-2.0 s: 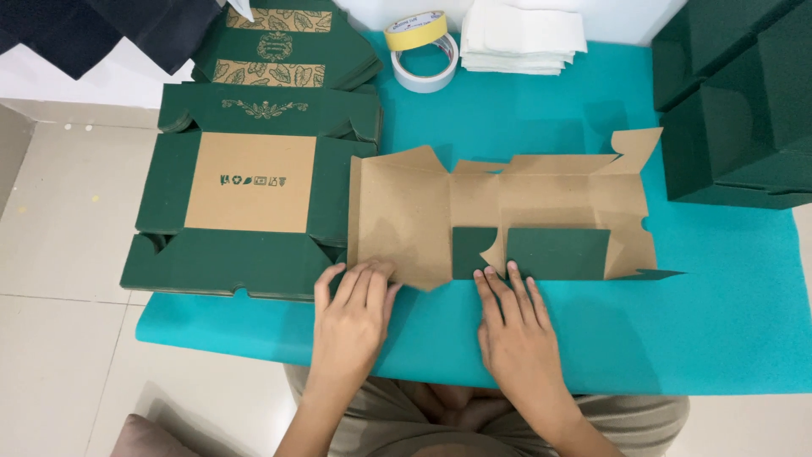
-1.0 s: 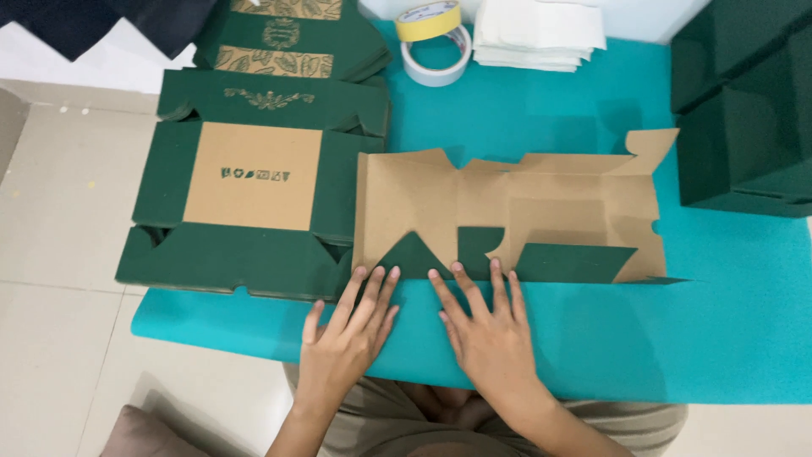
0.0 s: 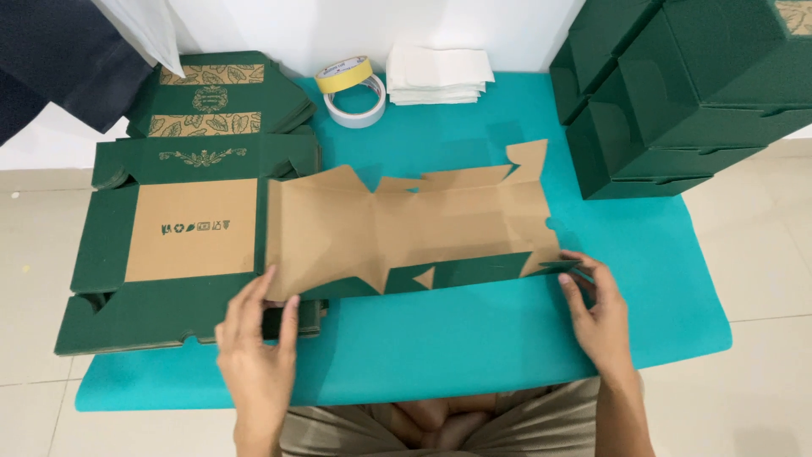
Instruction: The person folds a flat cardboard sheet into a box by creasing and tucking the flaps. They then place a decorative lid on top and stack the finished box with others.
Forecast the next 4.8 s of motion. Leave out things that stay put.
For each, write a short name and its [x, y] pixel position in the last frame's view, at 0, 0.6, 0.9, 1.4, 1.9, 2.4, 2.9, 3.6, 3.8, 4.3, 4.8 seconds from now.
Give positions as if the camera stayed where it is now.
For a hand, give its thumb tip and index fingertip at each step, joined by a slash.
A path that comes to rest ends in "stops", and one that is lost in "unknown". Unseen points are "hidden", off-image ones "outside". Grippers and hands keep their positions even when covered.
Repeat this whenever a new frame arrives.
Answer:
green cardboard box with hinged lid: [419, 228] [404, 225] [403, 227] [399, 224] [394, 226] [390, 228] [389, 229] [391, 235] [394, 234] [405, 223] [405, 222]
left hand: [293, 301]/[273, 269] [436, 272]/[425, 268] [440, 289]/[439, 278] [449, 276]/[444, 280] [451, 278]/[445, 283] [454, 282]/[449, 284] [401, 301]/[376, 272] [396, 315]/[400, 310] [415, 295]/[426, 295] [440, 279]/[440, 281] [446, 279]/[445, 281]
right hand: [566, 277]/[569, 264] [552, 285]/[540, 276] [528, 270]/[530, 263] [519, 268]/[524, 262] [516, 269]/[504, 265] [506, 271]/[489, 266] [501, 277]/[487, 259] [500, 275]/[482, 265] [499, 275]/[483, 266] [511, 274]/[484, 272] [511, 273]/[483, 273]

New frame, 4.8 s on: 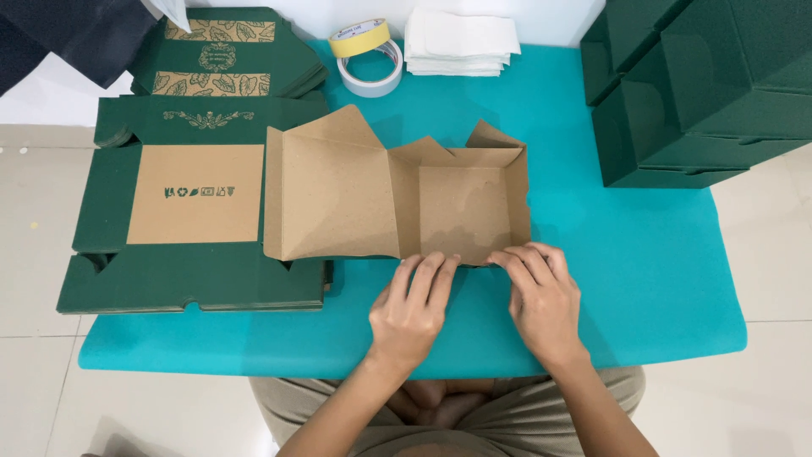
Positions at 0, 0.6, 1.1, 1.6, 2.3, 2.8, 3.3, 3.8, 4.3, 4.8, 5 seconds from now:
green cardboard box with hinged lid: [414, 201] [415, 199] [424, 191] [425, 192] [436, 186] [430, 191] [460, 188] [484, 204] [476, 200] stops
left hand: [453, 263]/[452, 264] [461, 265]/[463, 268] [460, 263]/[474, 259] [452, 258]/[473, 254] [462, 289]/[474, 258] [441, 306]/[392, 262] [420, 228]/[400, 176] [422, 200]/[427, 167] [425, 289]/[411, 274] [416, 275]/[401, 282] [416, 276]/[404, 279]
right hand: [521, 260]/[491, 258] [521, 263]/[490, 257] [518, 262]/[490, 255] [518, 263]/[490, 256] [496, 267]/[489, 252] [562, 151]/[547, 130] [552, 279]/[537, 246] [454, 346]/[448, 297] [488, 251]/[493, 218] [523, 267]/[526, 266] [530, 275]/[528, 271]

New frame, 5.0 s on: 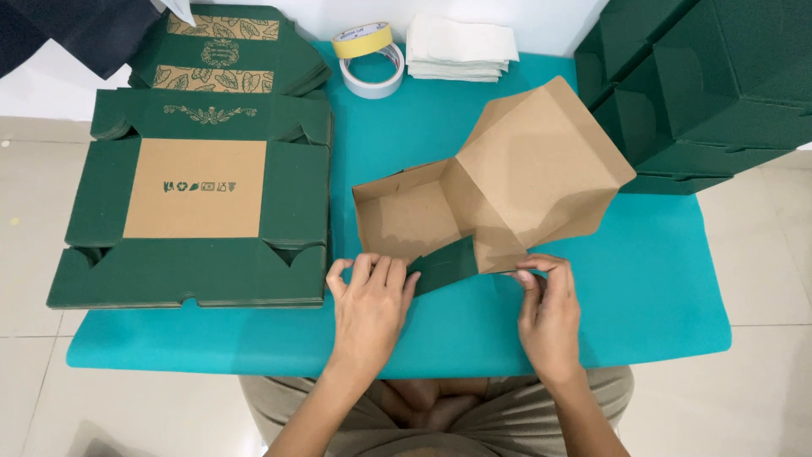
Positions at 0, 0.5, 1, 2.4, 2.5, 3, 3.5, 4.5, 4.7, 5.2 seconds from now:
left hand: [414, 272]/[402, 275] [432, 295]/[426, 289] [432, 297]/[424, 291] [403, 302]/[398, 306] [412, 301]/[405, 304] [409, 310]/[405, 312] [414, 305]/[410, 306] [420, 297]/[416, 301] [423, 301]/[422, 299] [431, 308]/[429, 285]
right hand: [526, 273]/[524, 268] [489, 272]/[492, 263] [482, 279]/[468, 274] [464, 286]/[464, 288] [463, 286]/[464, 289] [444, 290]/[457, 289] [444, 289]/[457, 289] [456, 291]/[451, 286] [458, 290]/[453, 288] [454, 297]/[457, 287]

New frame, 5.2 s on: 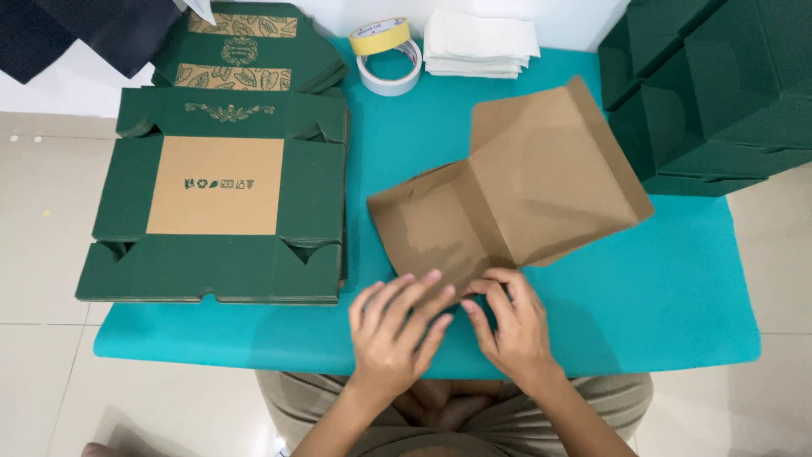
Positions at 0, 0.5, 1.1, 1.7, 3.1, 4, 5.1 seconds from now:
green cardboard box with hinged lid: [488, 203] [468, 233] [471, 229] [472, 270] [465, 274] stops
left hand: [446, 311]/[444, 288] [416, 311]/[385, 259] [391, 164]/[381, 122] [386, 278]/[401, 230] [415, 330]/[414, 284] [415, 332]/[423, 294] [422, 329]/[429, 313]
right hand: [469, 299]/[472, 290] [529, 280]/[529, 264] [561, 163]/[560, 124] [568, 287]/[538, 254] [536, 333]/[518, 299] [535, 335]/[513, 305] [530, 321]/[510, 306]

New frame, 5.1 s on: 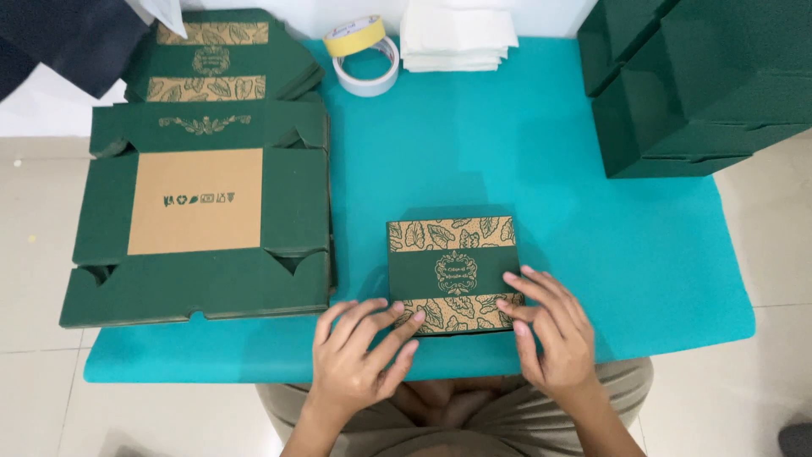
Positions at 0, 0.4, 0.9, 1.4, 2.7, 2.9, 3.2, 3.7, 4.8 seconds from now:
green cardboard box with hinged lid: [455, 275] [455, 266] [452, 266] [460, 266] [529, 245] [673, 189] outside outside outside
left hand: [414, 334]/[420, 316] [439, 255]/[428, 201] [395, 261]/[404, 207] [406, 318]/[415, 265] [488, 341]/[462, 256] [588, 306]/[597, 203] outside outside [604, 339]/[655, 296]
right hand: [522, 318]/[502, 303] [463, 260]/[475, 202] [490, 267]/[482, 214] [493, 302]/[487, 241] [613, 311]/[638, 248] [790, 298]/outside outside outside outside

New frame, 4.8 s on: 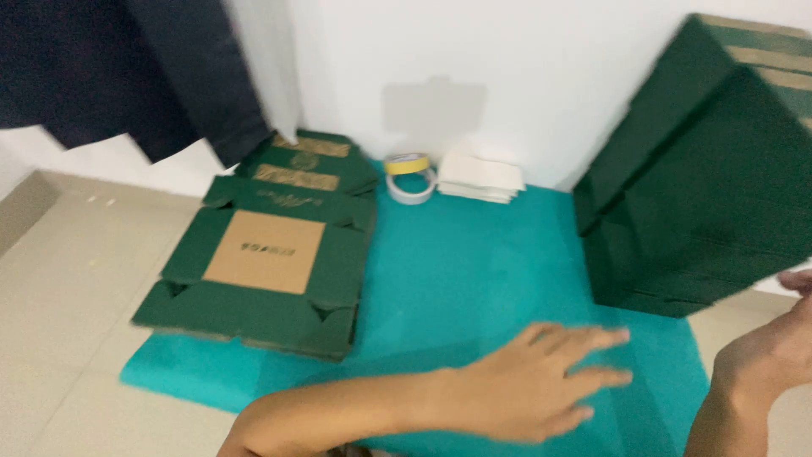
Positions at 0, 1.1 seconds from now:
left hand: [588, 412]/[626, 374] [309, 370]/[322, 313]
right hand: outside/[779, 281] [350, 362]/[357, 306]

